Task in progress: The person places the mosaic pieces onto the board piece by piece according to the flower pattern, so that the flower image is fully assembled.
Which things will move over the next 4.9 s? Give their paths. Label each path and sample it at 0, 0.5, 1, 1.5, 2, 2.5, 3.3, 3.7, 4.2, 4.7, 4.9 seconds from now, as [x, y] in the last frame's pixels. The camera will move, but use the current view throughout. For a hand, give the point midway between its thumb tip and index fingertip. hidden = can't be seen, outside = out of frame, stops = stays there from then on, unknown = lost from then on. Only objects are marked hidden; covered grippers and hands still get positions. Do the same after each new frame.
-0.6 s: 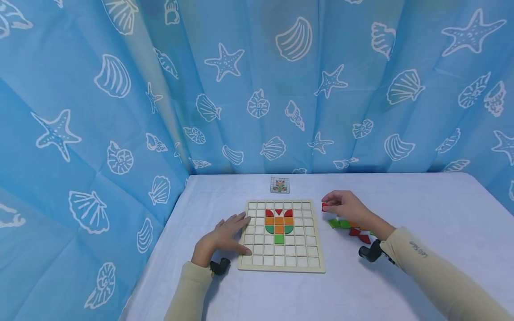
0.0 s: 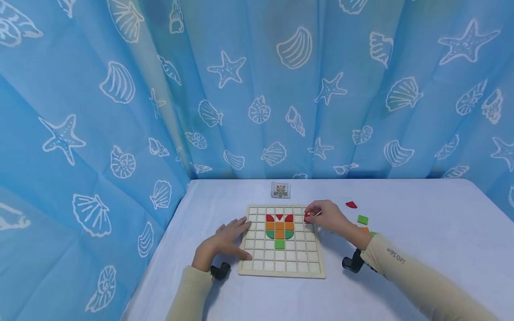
red quarter-circle mosaic piece: [307, 217] [289, 225] [273, 235] [269, 242] stops
right hand: [307, 214] [291, 220] [276, 232] [272, 237] [271, 239] [271, 241] [288, 228] [301, 223] [319, 216] [334, 221] [338, 224]

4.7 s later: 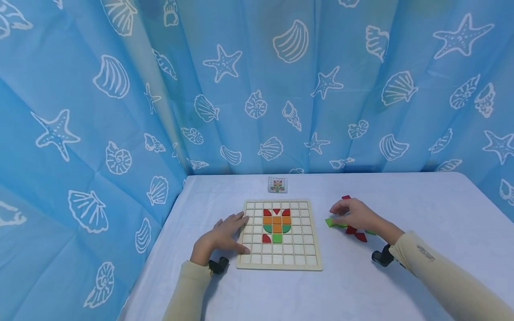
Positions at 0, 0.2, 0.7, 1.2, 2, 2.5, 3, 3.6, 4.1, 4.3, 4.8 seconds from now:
green square mosaic piece: [341, 225] [339, 221] [340, 219] [341, 217] [334, 202] [318, 204] [293, 212] [264, 225] [256, 234] stops
right hand: [331, 215] [334, 218] [337, 218] [337, 217] [330, 200] [317, 201] [293, 210] [267, 221] [260, 230] stops

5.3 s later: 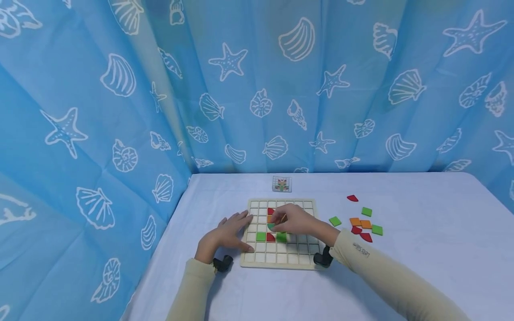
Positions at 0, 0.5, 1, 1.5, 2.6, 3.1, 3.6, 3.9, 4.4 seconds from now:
red quarter-circle mosaic piece: [356, 230] [356, 230] [356, 230] [356, 230] [354, 230] [349, 223] [325, 216] [317, 214] [300, 227]
right hand: [275, 224] [285, 223] [322, 207] [344, 213] [350, 231] [347, 223] [323, 215] [314, 213] [301, 222]

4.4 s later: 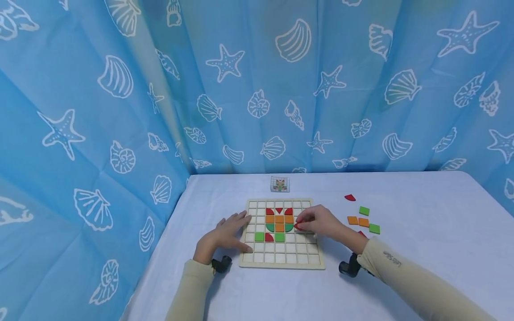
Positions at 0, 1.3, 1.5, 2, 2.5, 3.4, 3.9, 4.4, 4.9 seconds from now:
red quarter-circle mosaic piece: [298, 226] [290, 238] stops
right hand: [299, 222] [292, 233] [292, 233] [292, 233] [291, 229] [330, 207] [332, 219] stops

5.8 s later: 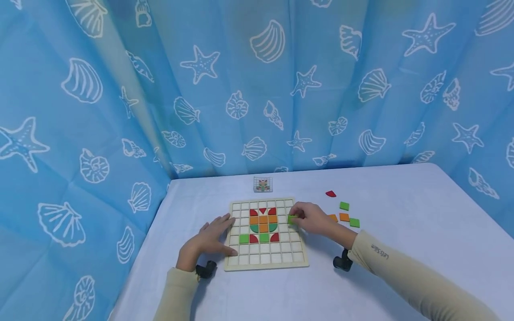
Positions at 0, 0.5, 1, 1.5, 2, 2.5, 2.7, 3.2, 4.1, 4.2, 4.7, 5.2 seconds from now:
green square mosaic piece: [292, 219] [285, 232] stops
right hand: [293, 216] [286, 228] [286, 234] [286, 233] [286, 232] [292, 224] [298, 217] [320, 201] [341, 200] [341, 200] [340, 203] [340, 205]

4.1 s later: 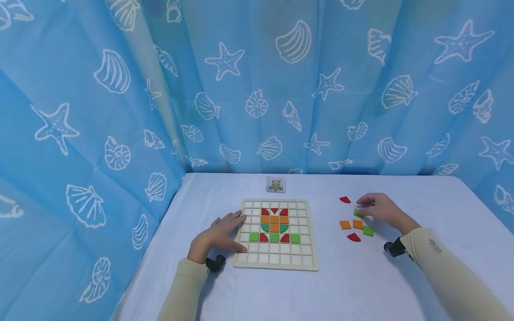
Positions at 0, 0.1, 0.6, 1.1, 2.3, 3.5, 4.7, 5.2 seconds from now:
green square mosaic piece: [358, 213] [358, 213] [358, 212] [358, 212] [331, 203] [277, 241] [274, 247] [274, 247]
right hand: [355, 207] [356, 207] [355, 210] [354, 212] [331, 201] [278, 234] [277, 245] [281, 236]

